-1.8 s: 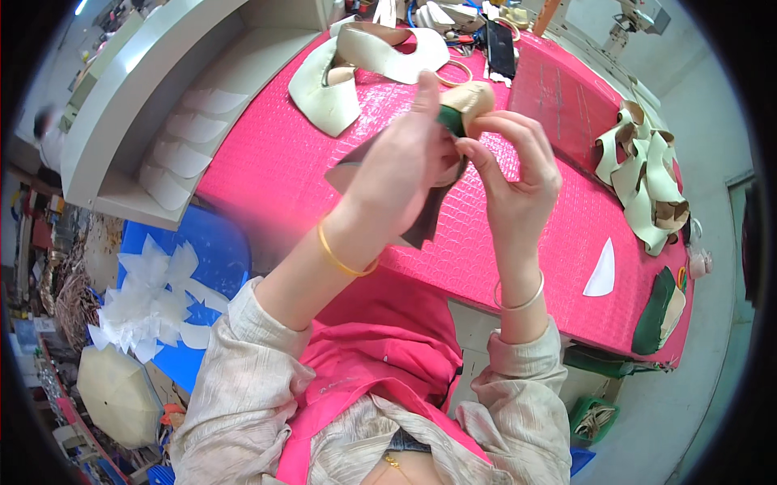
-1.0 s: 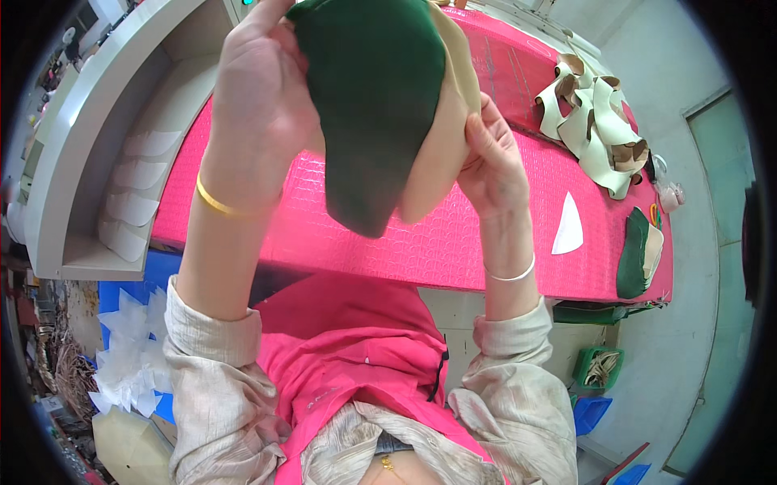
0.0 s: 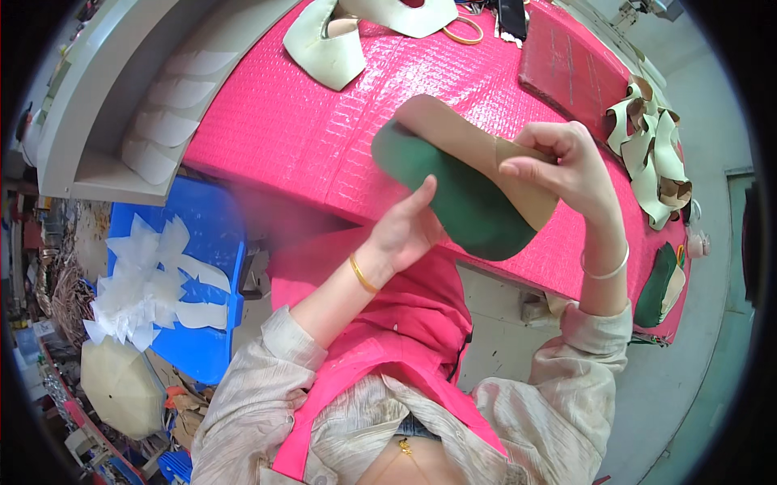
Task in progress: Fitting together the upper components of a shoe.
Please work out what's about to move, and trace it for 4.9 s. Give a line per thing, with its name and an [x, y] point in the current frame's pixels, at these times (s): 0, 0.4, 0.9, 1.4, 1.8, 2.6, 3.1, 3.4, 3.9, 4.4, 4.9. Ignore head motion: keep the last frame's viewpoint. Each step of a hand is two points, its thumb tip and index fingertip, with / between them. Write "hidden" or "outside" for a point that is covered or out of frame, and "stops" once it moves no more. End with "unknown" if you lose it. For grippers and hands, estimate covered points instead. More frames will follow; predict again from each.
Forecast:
green shoe upper with beige lining: [467, 176] [439, 148] [452, 147] [459, 133] [463, 131] [450, 157] [413, 141] [412, 139] [408, 143] [411, 145] [424, 142]
left hand: [431, 178]/[452, 181] [410, 251]/[409, 204] [459, 195]/[466, 188] [456, 188]/[461, 182] [461, 175]/[459, 173] [423, 207]/[431, 193] [436, 185]/[433, 177] [434, 180]/[426, 174] [440, 194]/[446, 176] [455, 215]/[458, 193] [483, 213]/[490, 195]
right hand: [507, 169]/[519, 167] [498, 180]/[493, 160] [518, 204]/[512, 191] [505, 188]/[507, 185] [504, 184]/[505, 182] [474, 212]/[473, 203] [476, 180]/[477, 176] [464, 183]/[481, 176] [464, 176]/[473, 165] [474, 175]/[478, 168] [494, 175]/[497, 171]

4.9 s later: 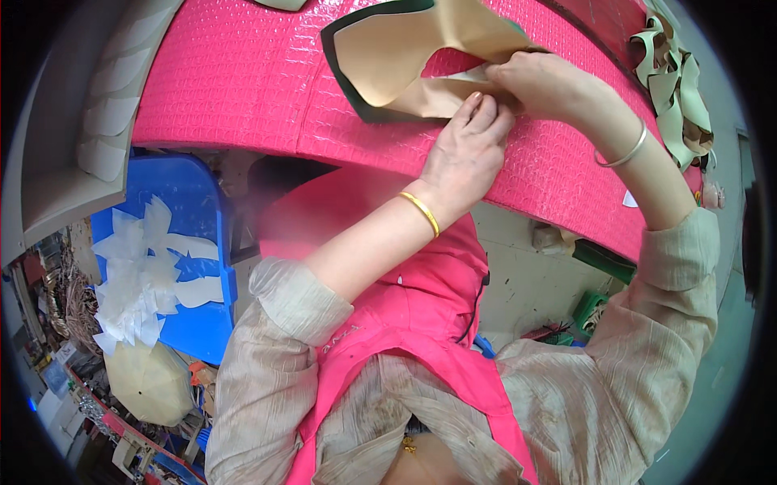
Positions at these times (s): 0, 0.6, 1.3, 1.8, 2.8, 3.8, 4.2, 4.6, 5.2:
green shoe upper with beige lining: [419, 58] [502, 28] [524, 47] [514, 54] [510, 54] [500, 83] [508, 86] stops
left hand: [502, 144]/[510, 121] [520, 126]/[522, 113] [500, 149]/[511, 117] [513, 143]/[522, 116] [405, 164]/[402, 151] [445, 175]/[461, 144] [449, 178]/[462, 146] [462, 174]/[478, 142] [486, 174]/[501, 149]
right hand: [512, 96]/[514, 91] [555, 86]/[535, 59] [525, 103]/[527, 90] [533, 100]/[536, 87] [470, 117]/[454, 99] [485, 119]/[473, 104] [520, 128]/[506, 101] [501, 117]/[495, 97] [516, 130]/[514, 127]

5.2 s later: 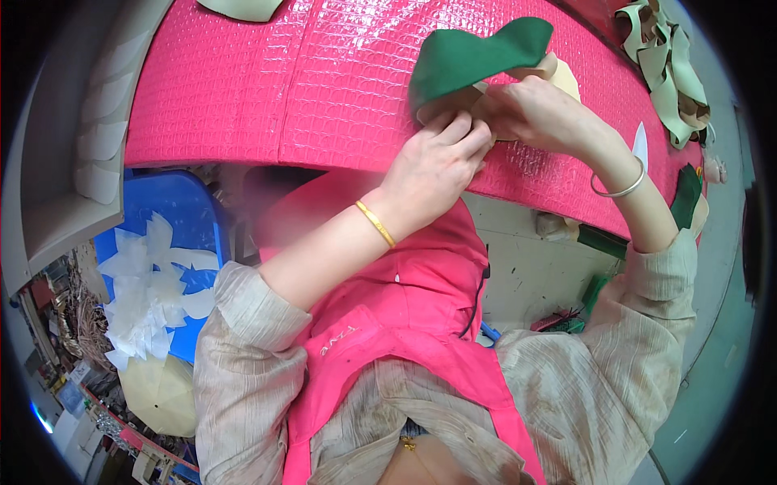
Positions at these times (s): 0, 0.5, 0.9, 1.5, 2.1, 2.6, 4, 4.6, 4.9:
green shoe upper with beige lining: [492, 70] [505, 95] [518, 100] [496, 71] [455, 47] [466, 71] [428, 97] [449, 94] [445, 60]
left hand: [474, 166]/[487, 138] [491, 172]/[504, 146] [510, 176]/[525, 149] [406, 147]/[415, 123] [443, 173]/[453, 142] [480, 186]/[488, 139] [401, 42]/[376, 24] outside [502, 111]/[515, 82]
right hand: [502, 118]/[500, 114] [527, 118]/[523, 108] [530, 121]/[514, 96] [438, 146]/[442, 89] [526, 162]/[521, 137] [535, 177]/[529, 150] [491, 150]/[486, 138] [483, 98]/[475, 68] [492, 96]/[488, 80]

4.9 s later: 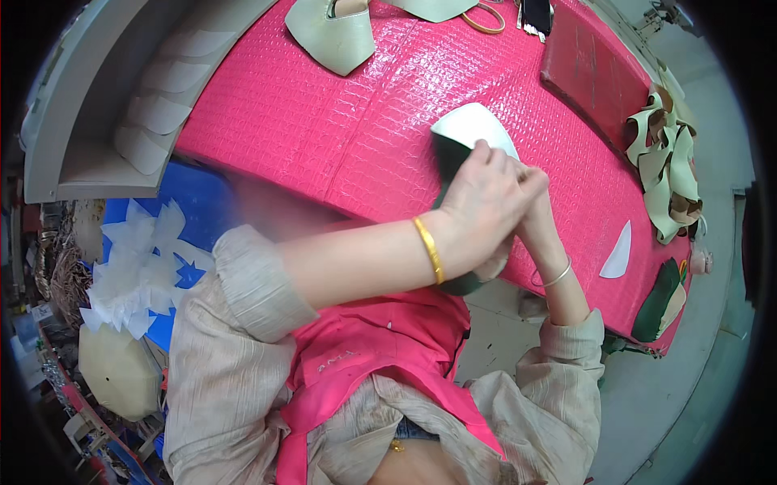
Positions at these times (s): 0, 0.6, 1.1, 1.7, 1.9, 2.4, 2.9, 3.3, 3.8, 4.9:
green shoe upper with beige lining: [467, 152] [463, 226] [457, 194] [453, 192] [457, 195] [433, 194] [439, 196] [448, 195] [458, 197] [457, 204]
left hand: [502, 201]/[517, 180] [433, 233]/[434, 226] [435, 299]/[409, 287] [439, 299]/[416, 292] [441, 301]/[418, 294] [413, 246]/[411, 214] [414, 237]/[415, 206] [422, 235]/[424, 198] [432, 211]/[441, 184] [431, 212]/[441, 187]
right hand: [498, 185]/[497, 172] [500, 239]/[494, 210] [499, 184]/[498, 173] [568, 242]/[558, 225] [541, 239]/[549, 195] [449, 174]/[434, 152] [439, 178]/[438, 160] [443, 162]/[451, 150] [455, 157]/[461, 145] [467, 176]/[463, 158]

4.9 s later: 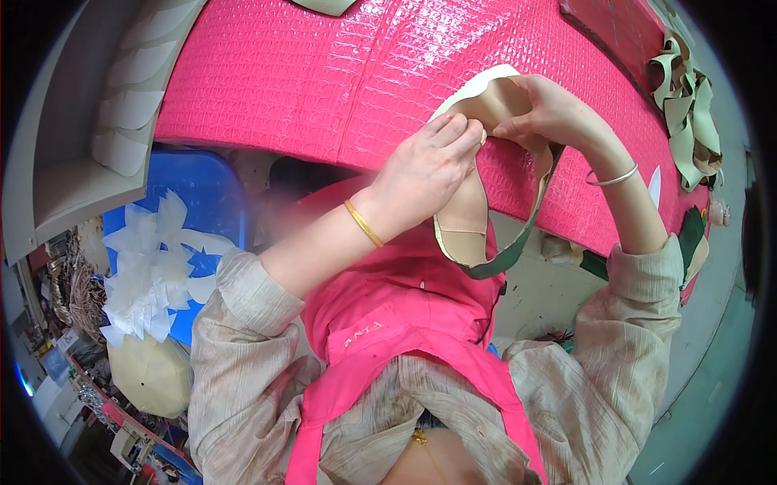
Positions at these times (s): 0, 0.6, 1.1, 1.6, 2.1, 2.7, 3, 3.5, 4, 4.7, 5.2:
green shoe upper with beige lining: [495, 152] [494, 166] [507, 164] [533, 165] [513, 199] [515, 192] [516, 221] [529, 190] [532, 166] [534, 173] [540, 172]
left hand: [468, 162]/[476, 133] [486, 157]/[500, 131] [506, 162]/[522, 141] [520, 196]/[514, 175] [580, 164]/[579, 147] [556, 146]/[554, 131] [579, 178]/[588, 153] [522, 147]/[516, 135] [506, 186]/[513, 166] [508, 189]/[520, 157] [524, 175]/[535, 150]
right hand: [503, 120]/[495, 99] [512, 116]/[508, 94] [539, 143]/[536, 127] [564, 175]/[565, 167] [564, 205]/[560, 182] [555, 208]/[549, 185] [555, 193]/[557, 172] [542, 223]/[549, 162] [568, 160]/[565, 138] [550, 139]/[555, 135] [552, 137]/[564, 128]

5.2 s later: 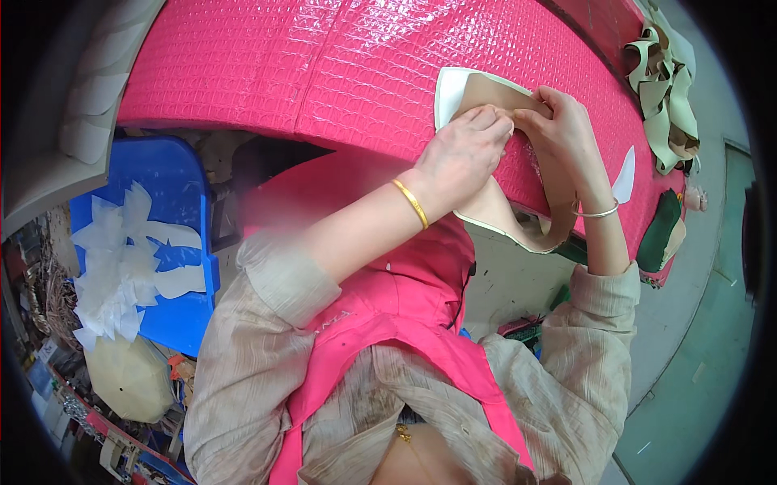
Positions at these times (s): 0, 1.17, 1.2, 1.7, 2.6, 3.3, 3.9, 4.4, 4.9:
green shoe upper with beige lining: [510, 145] [512, 154] [514, 154] [506, 167] [492, 150] [507, 146] [523, 67] [498, 33] [476, 78]
left hand: [492, 148]/[504, 123] [504, 162]/[517, 137] [507, 163]/[521, 138] [507, 166]/[523, 152] [484, 157]/[501, 136] [464, 108]/[482, 79] [467, 39]/[479, 42] [483, 7]/[491, 16] outside/[483, 4]
right hand: [522, 111]/[535, 104] [534, 136]/[542, 108] [537, 134]/[545, 104] [539, 210]/[549, 169] [499, 196]/[519, 147] [562, 191]/[572, 158] [579, 94]/[586, 76] [480, 57]/[489, 79] [473, 198]/[487, 206]

